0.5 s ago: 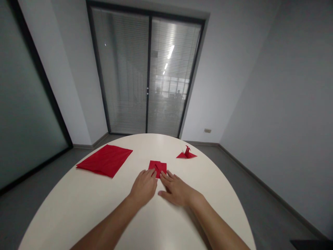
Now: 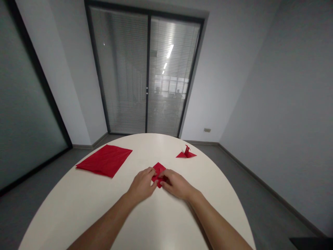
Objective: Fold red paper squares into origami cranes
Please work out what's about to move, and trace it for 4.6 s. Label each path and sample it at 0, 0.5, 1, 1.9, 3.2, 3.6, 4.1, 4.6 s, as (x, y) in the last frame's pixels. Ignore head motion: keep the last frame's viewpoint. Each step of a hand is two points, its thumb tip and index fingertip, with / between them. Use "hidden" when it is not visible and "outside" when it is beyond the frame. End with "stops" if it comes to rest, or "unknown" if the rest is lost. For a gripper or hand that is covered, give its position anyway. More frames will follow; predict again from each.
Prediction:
partly folded red origami paper: (158, 174) (158, 175) (160, 175) (160, 176) (160, 177) (161, 180) (162, 181) (163, 183)
left hand: (155, 180)/(158, 178) (156, 181)/(159, 174) (159, 186)/(161, 174) (157, 184)/(161, 176) (158, 183)/(161, 169) (158, 178)/(158, 166) (160, 178)/(159, 168) (157, 177)/(159, 168)
right hand: (163, 183)/(158, 179) (161, 188)/(158, 171) (163, 183)/(158, 171) (163, 175)/(160, 170) (163, 176)/(161, 168) (165, 175)/(165, 174) (166, 181)/(161, 176) (167, 182)/(162, 182)

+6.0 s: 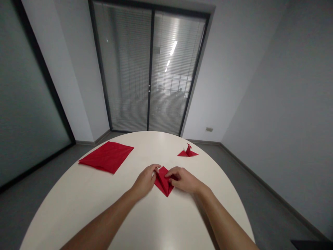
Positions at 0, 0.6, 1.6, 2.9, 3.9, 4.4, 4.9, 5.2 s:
left hand: (154, 174)/(161, 168) (153, 175)/(160, 174) (157, 171)/(160, 173) (155, 170)/(156, 166) (160, 171)/(160, 165) (156, 171)/(159, 171) (154, 170)/(156, 167) (154, 169)/(156, 166)
right hand: (173, 181)/(165, 180) (175, 181)/(168, 184) (174, 172)/(174, 171) (170, 174)/(169, 162) (172, 173)/(168, 169) (173, 173)/(168, 166) (174, 167)/(170, 165) (174, 179)/(169, 169)

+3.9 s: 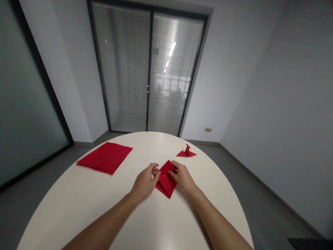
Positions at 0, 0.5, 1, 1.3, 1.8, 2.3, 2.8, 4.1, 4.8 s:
left hand: (158, 171)/(159, 166) (155, 171)/(157, 171) (153, 170)/(155, 167) (152, 170)/(154, 167) (155, 171)/(155, 165) (161, 178)/(158, 161) (161, 184)/(159, 163) (162, 188)/(167, 171) (163, 187)/(166, 174)
right hand: (171, 173)/(166, 169) (171, 173)/(166, 166) (172, 168)/(168, 166) (172, 179)/(167, 169) (167, 178)/(165, 169) (168, 174)/(167, 167) (168, 170)/(168, 169) (178, 171)/(170, 170) (178, 170)/(171, 169)

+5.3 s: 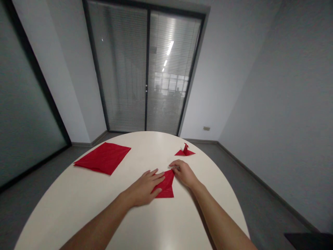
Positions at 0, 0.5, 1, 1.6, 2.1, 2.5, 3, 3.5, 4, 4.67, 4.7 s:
partly folded red origami paper: (164, 184) (161, 178) (163, 178) (163, 177) (159, 172) (158, 173) (157, 171) (158, 169) stops
left hand: (161, 189)/(167, 177) (161, 186)/(163, 173) (160, 189)/(164, 175) (160, 186)/(164, 174) (152, 182)/(161, 174) (155, 178)/(159, 176) (153, 175)/(157, 175) (153, 178)/(158, 175) (156, 176)/(163, 173) (152, 170)/(154, 169) (152, 169)/(153, 168)
right hand: (174, 168)/(169, 167) (162, 177)/(160, 167) (165, 176)/(168, 162) (167, 172)/(166, 161) (165, 177)/(160, 169) (164, 175)/(161, 176) (163, 184)/(157, 175) (165, 174)/(161, 175) (165, 174)/(161, 172) (167, 170)/(167, 170) (167, 170)/(167, 170)

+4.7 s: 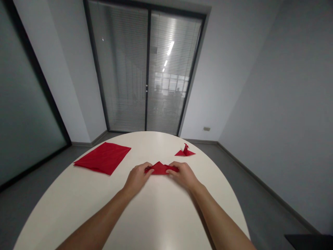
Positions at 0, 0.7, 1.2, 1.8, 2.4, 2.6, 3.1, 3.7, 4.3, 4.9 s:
partly folded red origami paper: (160, 169) (162, 174) (163, 176) (159, 172) (160, 172) (160, 171) (159, 170) (155, 168) (153, 172) (151, 170)
left hand: (152, 169)/(154, 169) (153, 168)/(151, 163) (158, 179)/(163, 173) (152, 177)/(157, 172) (153, 181)/(156, 180) (153, 180)/(156, 178) (152, 176)/(156, 173) (152, 178)/(157, 177) (151, 185)/(160, 178) (152, 182)/(159, 174)
right hand: (168, 170)/(167, 170) (170, 165)/(174, 161) (171, 168)/(170, 162) (165, 175)/(160, 169) (165, 182)/(162, 176) (166, 176)/(164, 178) (165, 171)/(166, 175) (161, 175)/(157, 172) (160, 181)/(154, 175) (166, 182)/(159, 183)

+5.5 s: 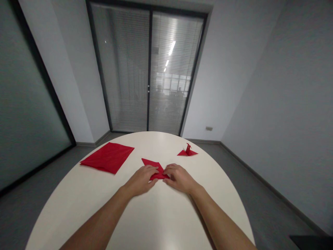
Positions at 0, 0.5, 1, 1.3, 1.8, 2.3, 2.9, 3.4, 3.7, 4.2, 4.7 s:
left hand: (157, 179)/(161, 173) (154, 171)/(157, 169) (153, 171)/(158, 169) (151, 172)/(158, 171) (158, 176)/(160, 174) (159, 182)/(162, 173) (157, 179)/(161, 173) (158, 183)/(162, 169) (158, 178)/(160, 165) (157, 177)/(159, 162) (156, 172)/(159, 163)
right hand: (164, 180)/(161, 178) (166, 174)/(165, 177) (166, 175)/(161, 172) (165, 178)/(160, 175) (167, 181)/(160, 183) (163, 181)/(159, 170) (160, 187)/(159, 169) (163, 176)/(159, 164) (165, 174)/(162, 168) (170, 178)/(163, 171) (170, 175)/(167, 174)

